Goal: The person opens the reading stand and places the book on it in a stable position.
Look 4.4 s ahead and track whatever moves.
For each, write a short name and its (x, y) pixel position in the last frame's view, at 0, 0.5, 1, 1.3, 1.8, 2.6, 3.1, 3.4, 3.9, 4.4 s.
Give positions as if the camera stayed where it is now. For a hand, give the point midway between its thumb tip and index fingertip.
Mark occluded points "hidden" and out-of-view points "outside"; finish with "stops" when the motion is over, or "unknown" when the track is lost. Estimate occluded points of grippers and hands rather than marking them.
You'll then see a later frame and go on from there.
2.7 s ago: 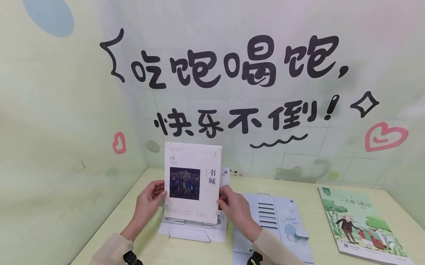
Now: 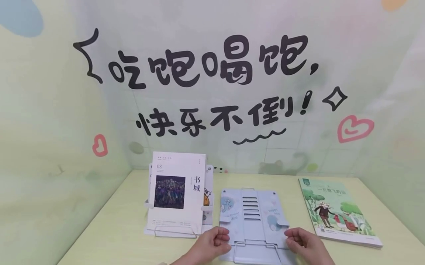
left hand: (224, 240) (229, 248) (230, 251) (230, 252) (229, 252) (230, 251) (230, 252) (230, 252) (231, 253) (228, 222)
right hand: (279, 237) (276, 248) (272, 250) (272, 252) (272, 255) (272, 255) (273, 257) (273, 258) (273, 258) (275, 246)

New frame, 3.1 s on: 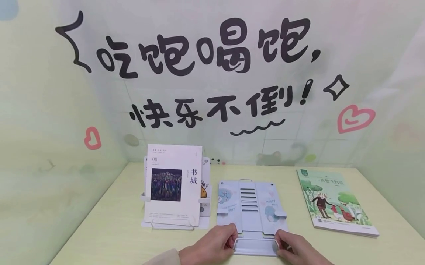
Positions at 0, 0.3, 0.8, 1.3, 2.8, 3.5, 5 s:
light blue folding reading stand: (250, 211) (249, 211) (250, 211) (250, 211) (253, 205) (256, 204) (260, 212)
left hand: (227, 245) (228, 245) (228, 246) (226, 216) (220, 184) (218, 181) (265, 180)
right hand: (270, 249) (270, 250) (270, 250) (272, 239) (278, 200) (284, 199) (290, 209)

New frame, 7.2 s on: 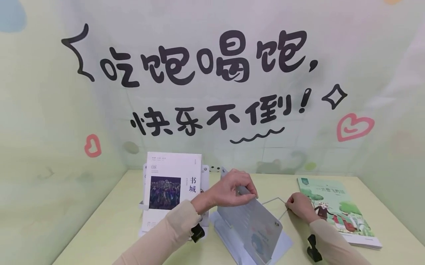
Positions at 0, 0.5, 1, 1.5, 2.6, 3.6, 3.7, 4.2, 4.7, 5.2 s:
left hand: (249, 196) (247, 192) (241, 185) (243, 185) (252, 189) (263, 193) (264, 193) (265, 194) (264, 184) (240, 170)
right hand: (282, 205) (288, 203) (288, 213) (267, 227) (263, 239) (264, 239) (264, 239) (265, 239) (266, 238) (252, 242)

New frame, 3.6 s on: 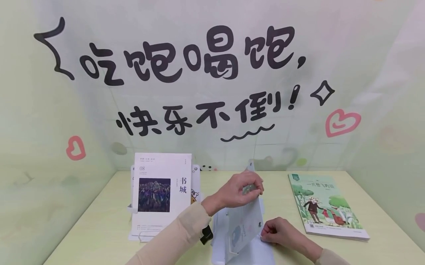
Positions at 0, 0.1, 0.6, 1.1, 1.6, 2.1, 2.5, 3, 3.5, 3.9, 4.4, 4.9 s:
light blue folding reading stand: (244, 216) (244, 216) (244, 216) (245, 215) (245, 213) (245, 213) (249, 208) (252, 202) (246, 194) stops
left hand: (254, 191) (255, 192) (256, 192) (255, 183) (231, 169) (236, 177) (229, 177) (214, 185) (207, 191) (206, 193) (209, 190) (261, 213)
right hand: (256, 237) (256, 237) (257, 237) (258, 236) (244, 241) (237, 237) (256, 236) (282, 208) (274, 193) (273, 191) (298, 195) (355, 214)

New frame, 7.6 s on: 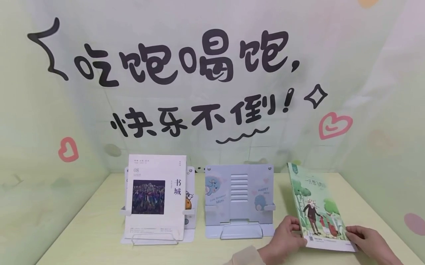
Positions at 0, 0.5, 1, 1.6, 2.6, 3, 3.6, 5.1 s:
green illustrated children's book: (318, 207) (322, 203) (304, 194) (268, 174) (245, 167) (244, 170) (244, 175) (243, 192)
left hand: (298, 232) (294, 232) (275, 220) (237, 201) (212, 190) (211, 193) (211, 196) (211, 199)

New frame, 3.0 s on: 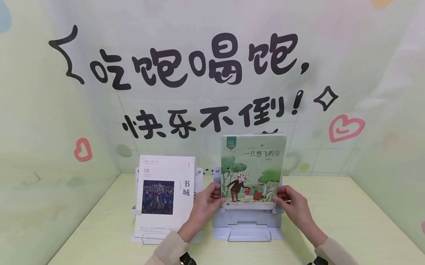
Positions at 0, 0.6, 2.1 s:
green illustrated children's book: (252, 172) (252, 177) (251, 194)
right hand: (269, 196) (268, 202) (268, 206)

